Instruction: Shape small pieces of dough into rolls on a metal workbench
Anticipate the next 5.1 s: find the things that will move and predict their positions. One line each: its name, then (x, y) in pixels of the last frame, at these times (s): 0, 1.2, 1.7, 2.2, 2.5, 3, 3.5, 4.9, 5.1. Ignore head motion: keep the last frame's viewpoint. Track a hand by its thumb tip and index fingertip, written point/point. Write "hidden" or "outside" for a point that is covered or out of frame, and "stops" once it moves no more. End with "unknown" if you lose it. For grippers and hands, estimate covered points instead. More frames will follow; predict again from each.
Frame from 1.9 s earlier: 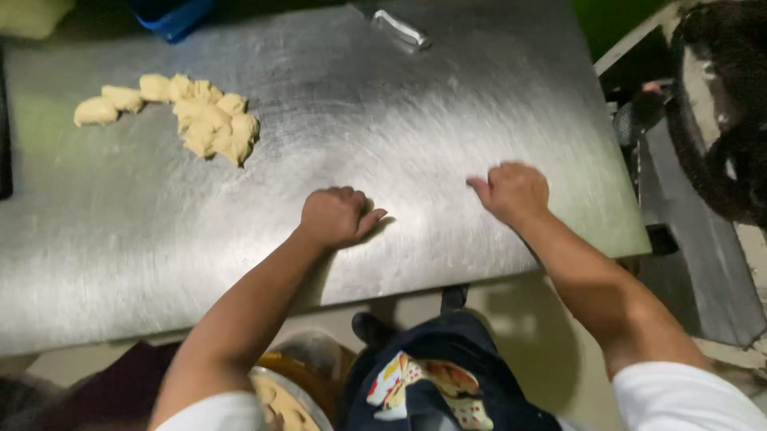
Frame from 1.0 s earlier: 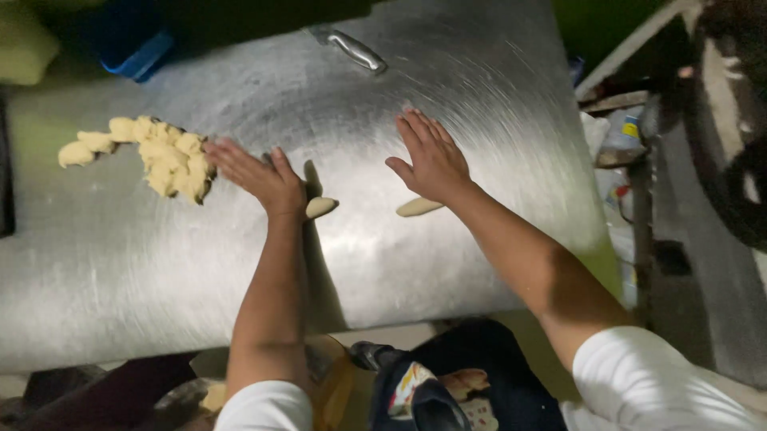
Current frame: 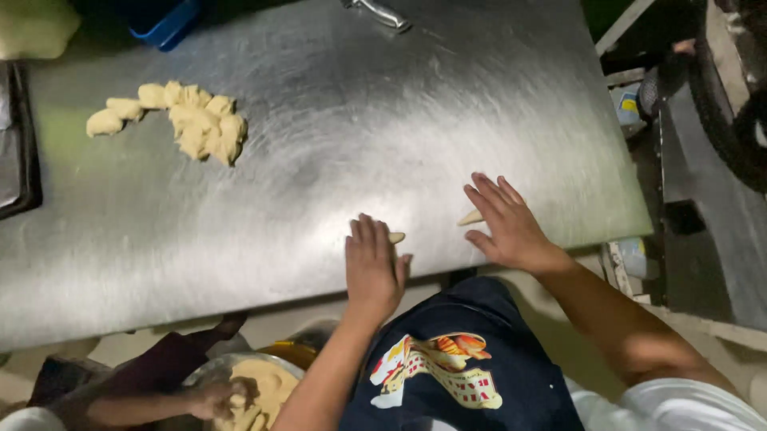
small dough roll: (393, 237) (339, 291) hidden hidden hidden hidden hidden hidden hidden
small dough roll: (473, 217) (374, 181) hidden hidden hidden hidden hidden hidden hidden
small dough piece: (104, 122) (104, 122) (104, 122) (104, 122) outside (322, 173) (469, 239) (347, 170) hidden
small dough piece: (126, 108) hidden hidden (105, 27) (9, 84) (352, 152) (471, 193) hidden hidden
left hand: (404, 247)/(380, 217) (344, 278)/(328, 281) (217, 357)/(193, 358) (154, 220)/(129, 213) (187, 254)/(149, 251) (329, 185)/(302, 161) (476, 241)/(485, 225) (353, 181)/(334, 173) (366, 150)/(346, 130)
right hand: (465, 229)/(467, 185) (388, 188)/(380, 159) (211, 69)/(202, 47) (111, 42)/(73, 18) (26, 84)/outside (322, 173)/(317, 146) (470, 210)/(462, 152) (478, 179)/(488, 154) (466, 156)/(481, 116)

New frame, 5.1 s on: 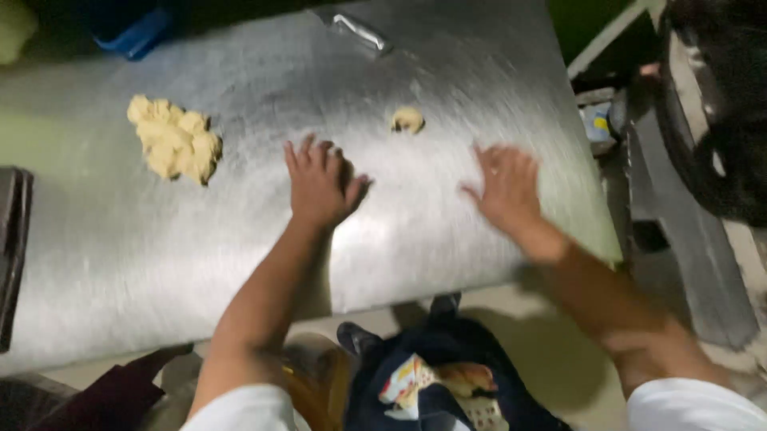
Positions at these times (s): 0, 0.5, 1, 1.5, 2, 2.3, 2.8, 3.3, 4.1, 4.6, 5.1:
small dough piece: hidden hidden hidden hidden (364, 234) (336, 260) hidden hidden outside hidden hidden
small dough piece: hidden hidden hidden (459, 215) (449, 216) (491, 248) (468, 218) (454, 206) (230, 423) hidden hidden
small dough piece: (407, 119) (407, 119) (407, 119) (407, 119) (407, 119) (407, 119) (407, 119) (407, 119) (407, 119) (435, 149) (491, 165)
small dough piece: hidden hidden hidden hidden hidden hidden hidden hidden hidden (143, 107) (166, 96)
left hand: (363, 176)/(342, 156) (373, 207)/(340, 191) (360, 209)/(320, 171) (361, 190)/(335, 151) (374, 236)/(356, 202) (355, 256)/(333, 230) (377, 198)/(347, 169) (365, 180)/(323, 150) (257, 417)/outside (155, 138)/(113, 120) (174, 97)/(158, 91)
right hand: (463, 184)/(478, 145) (460, 202)/(481, 186) (478, 223)/(486, 203) (452, 204)/(450, 158) (445, 225)/(445, 197) (481, 247)/(508, 220) (453, 218)/(462, 170) (452, 198)/(455, 158) (362, 200)/(336, 155) (433, 154)/(432, 143) (473, 179)/(486, 160)

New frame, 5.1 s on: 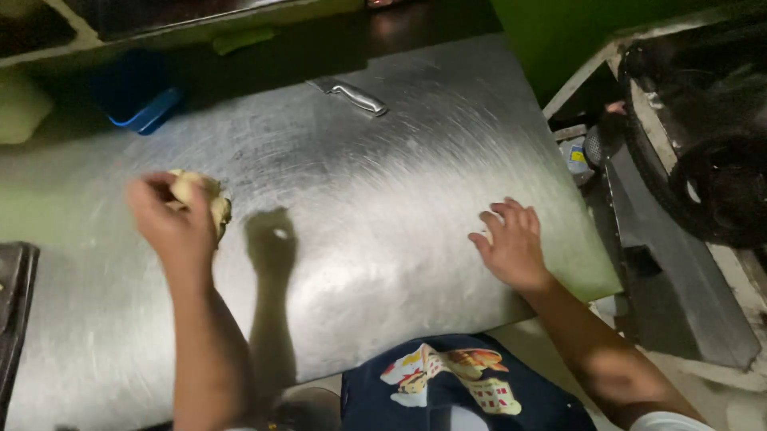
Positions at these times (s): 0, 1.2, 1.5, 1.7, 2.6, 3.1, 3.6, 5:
small dough piece: (489, 224) (473, 281) (468, 296) (474, 295) (499, 287) (492, 286) (486, 285) hidden
small dough piece: (187, 187) hidden hidden hidden (365, 319) (377, 301) (387, 285) hidden
left hand: (194, 186)/(180, 184) (387, 272)/(366, 237) (369, 335)/(360, 301) (372, 252)/(349, 218) (386, 318)/(358, 293) (390, 277)/(362, 242) (403, 287)/(370, 257) (138, 341)/(102, 319)
right hand: (473, 238)/(484, 219) (450, 246)/(472, 213) (463, 320)/(467, 287) (430, 250)/(435, 202) (496, 277)/(511, 254) (448, 262)/(444, 211) (484, 290)/(465, 259) (144, 225)/(111, 210)

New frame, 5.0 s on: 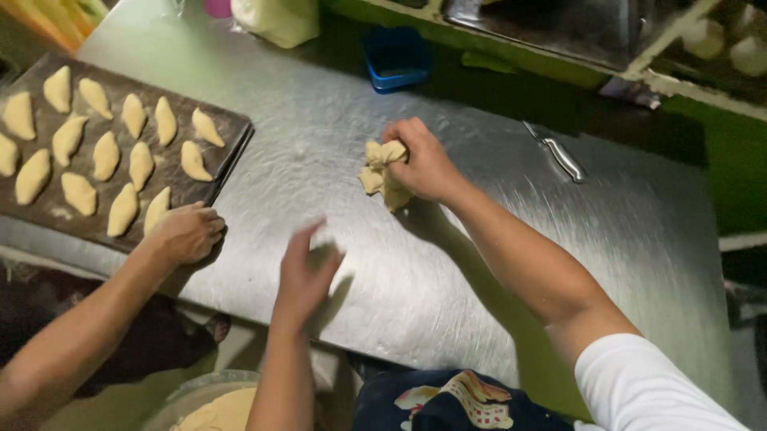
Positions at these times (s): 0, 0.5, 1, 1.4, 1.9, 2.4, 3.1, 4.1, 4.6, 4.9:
small dough piece: (386, 153) (591, 59) outside hidden hidden hidden (620, 306) (599, 368) (583, 294) (595, 353)
small dough piece: hidden (361, 171) (262, 99) (514, 317) (519, 332) (517, 315) (515, 294) (520, 364) (499, 280) (535, 343)
left hand: (342, 256)/(323, 221) (365, 181)/(372, 144) (269, 109)/(248, 94) (512, 324)/(500, 310) (557, 298)/(563, 258) (553, 330)/(535, 298) (521, 224)/(501, 201) (516, 385)/(516, 355) (497, 214)/(471, 190) (553, 350)/(530, 319)
right hand: (391, 166)/(384, 142) (592, 62)/(621, 50) outside (620, 366)/(636, 336) (605, 316)/(619, 293) (609, 314)/(623, 312) (604, 248)/(630, 219) (606, 383)/(605, 374) (580, 239)/(595, 210) (599, 369)/(589, 342)

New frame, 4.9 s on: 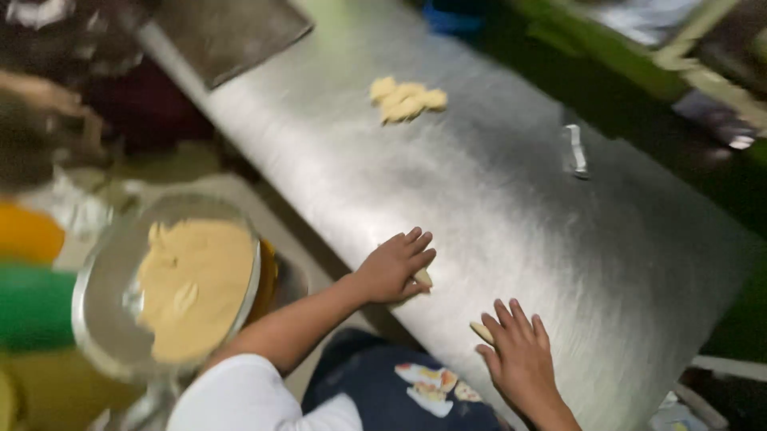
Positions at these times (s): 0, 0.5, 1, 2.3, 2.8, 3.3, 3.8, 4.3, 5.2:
small dough piece: (483, 332) (271, 225) hidden hidden hidden hidden hidden hidden hidden
small dough piece: (422, 277) (273, 256) hidden hidden hidden hidden hidden hidden hidden
lumpy dough pile: (406, 99) (406, 99) (406, 99) (466, 269) (425, 236) (423, 237) (470, 265) (420, 277) (381, 247)
ragged dough scrap: hidden hidden hidden (523, 197) (497, 148) stops
left hand: (433, 290)/(432, 256) (277, 248)/(283, 222) (295, 171)/(280, 181) (458, 287)/(457, 280) (416, 241)/(436, 210) (419, 246)/(431, 219) (474, 272)/(467, 241) (428, 271)/(432, 219) (378, 234)/(396, 214)
right hand: (479, 348)/(484, 318) (328, 245)/(324, 201) (447, 102)/(461, 85) (496, 190)/(526, 190) (429, 243)/(442, 210) (429, 241)/(443, 230) (483, 256)/(485, 252) (419, 290)/(434, 252) (400, 264)/(428, 216)

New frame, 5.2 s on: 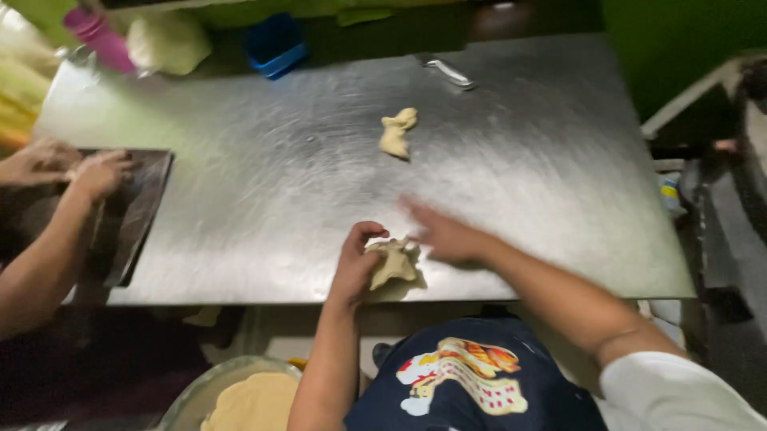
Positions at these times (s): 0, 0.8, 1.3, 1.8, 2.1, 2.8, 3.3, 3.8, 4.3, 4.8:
lumpy dough pile: (393, 262) (516, 265) (431, 257) (477, 324) (376, 212) hidden hidden (386, 197) (414, 243) (419, 264)
small dough roll: hidden hidden hidden hidden hidden hidden hidden (510, 184) (514, 234) (538, 250)
left hand: (382, 255)/(379, 229) (517, 269)/(516, 264) (433, 271)/(397, 230) (475, 321)/(503, 324) (384, 212)/(376, 202) (431, 201)/(401, 173) (418, 270)/(393, 227) (360, 145)/(326, 127) (417, 258)/(414, 235) (403, 263)/(398, 245)
right hand: (420, 258)/(404, 207) (455, 195)/(457, 188) (440, 253)/(429, 202) (484, 217)/(488, 208) (548, 187)/(549, 168) (530, 201)/(535, 169) (515, 272)/(533, 238) (484, 148)/(495, 105) (508, 248)/(502, 225) (565, 232)/(563, 228)

